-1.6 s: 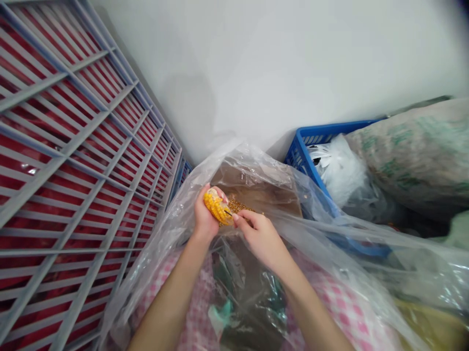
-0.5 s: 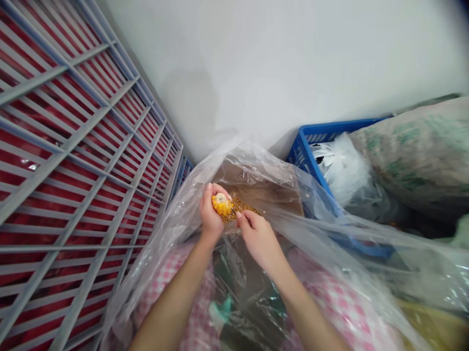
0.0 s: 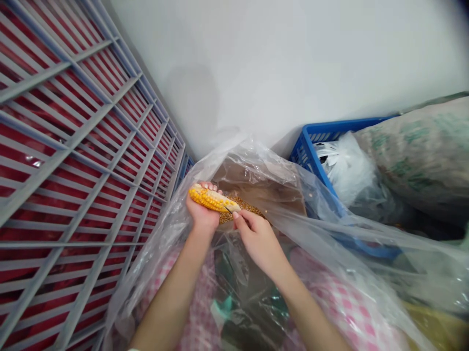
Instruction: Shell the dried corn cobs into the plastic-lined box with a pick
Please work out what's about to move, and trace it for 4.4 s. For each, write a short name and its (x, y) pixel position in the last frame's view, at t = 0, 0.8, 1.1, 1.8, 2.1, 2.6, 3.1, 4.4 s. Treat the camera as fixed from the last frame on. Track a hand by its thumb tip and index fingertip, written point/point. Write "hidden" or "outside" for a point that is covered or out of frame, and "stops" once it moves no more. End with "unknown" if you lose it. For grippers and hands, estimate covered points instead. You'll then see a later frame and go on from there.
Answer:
left hand: (197, 184)/(204, 191) (204, 183)/(216, 195) (202, 190)/(216, 199) (195, 184)/(202, 192) (198, 184)/(206, 194) (197, 186)/(203, 192) (198, 187)/(205, 192) (193, 187)/(198, 190)

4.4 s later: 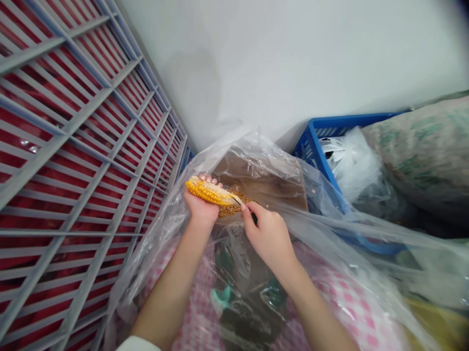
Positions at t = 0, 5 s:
dried yellow corn cob: (211, 193) (237, 199)
left hand: (196, 179)/(201, 182) (214, 175)/(232, 186)
right hand: (243, 208)/(242, 218) (229, 204)/(235, 221)

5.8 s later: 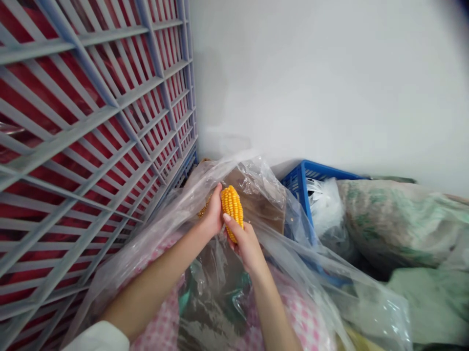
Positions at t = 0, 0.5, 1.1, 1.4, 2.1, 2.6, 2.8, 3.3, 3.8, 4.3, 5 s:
dried yellow corn cob: (232, 212) (232, 213) (246, 215) (243, 211) (227, 203) (227, 205) (236, 206) (231, 206) (224, 205) (230, 206) (232, 204)
green-handled metal pick: hidden hidden hidden (251, 241) (254, 207) (238, 215) (242, 220) (237, 220) stops
left hand: (221, 185)/(232, 195) (214, 179)/(224, 196) (229, 177)/(242, 193) (238, 181)/(236, 192) (212, 178)/(226, 188) (220, 177)/(226, 189) (236, 186)/(233, 200) (227, 192)/(229, 203) (215, 178)/(224, 189) (223, 180)/(227, 192) (221, 189)/(227, 200)
right hand: (228, 215)/(227, 233) (229, 217)/(223, 239) (250, 211)/(235, 239) (256, 207)/(238, 224) (252, 212)/(246, 211) (240, 219)/(237, 230) (243, 221)/(243, 237) (236, 222)/(234, 233) (239, 223)/(235, 226) stops

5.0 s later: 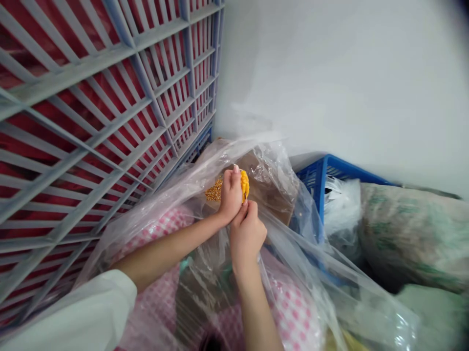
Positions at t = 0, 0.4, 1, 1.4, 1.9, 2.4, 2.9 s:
green-handled metal pick: (245, 199) (254, 195) (250, 202) (251, 209) (254, 206) (256, 204) (251, 203)
left hand: (235, 167)/(239, 180) (224, 157)/(235, 165) (239, 164)/(241, 175) (240, 165)/(242, 180) (238, 169)/(240, 181) (234, 160)/(241, 169) (233, 162)/(240, 172)
right hand: (246, 206)/(241, 210) (256, 201)/(248, 204) (255, 206)/(247, 208) (252, 209)/(249, 215) (245, 209)/(242, 216) (255, 204)/(248, 205) (253, 207)/(248, 211)

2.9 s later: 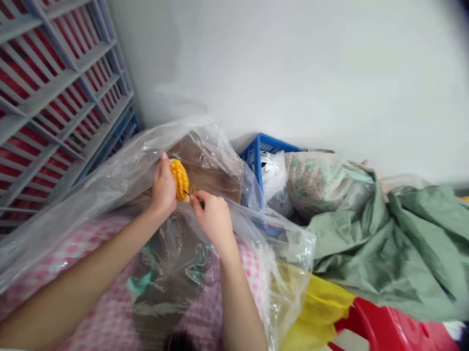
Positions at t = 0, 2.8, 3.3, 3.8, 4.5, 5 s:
green-handled metal pick: (191, 195) (186, 186) (193, 196) (198, 199) stops
left hand: (160, 156)/(173, 165) (158, 174)/(169, 166) unknown

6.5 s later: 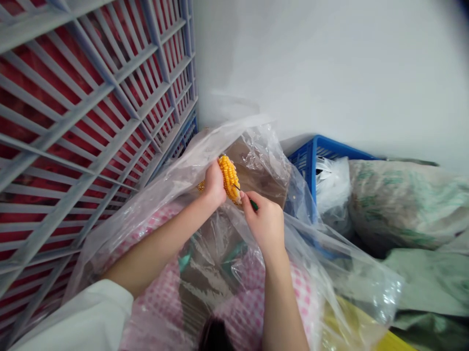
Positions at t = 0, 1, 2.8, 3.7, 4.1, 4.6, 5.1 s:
dried yellow corn cob: (230, 179) (228, 177) (236, 182) (237, 186) stops
green-handled metal pick: (246, 197) (237, 192) (251, 192) (252, 192) (254, 195) (244, 190) (257, 191)
left hand: (219, 159)/(227, 161) (215, 163)/(223, 163) (229, 157)/(234, 166) (230, 161)/(237, 169) (235, 160)/(241, 172) (225, 162)/(235, 172) (238, 159)/(242, 171)
right hand: (244, 196)/(240, 201) (238, 192)/(231, 201) (250, 191)/(250, 208) (250, 191)/(248, 207) (253, 195)/(251, 210) (245, 194)/(241, 204) (257, 192)/(258, 210)

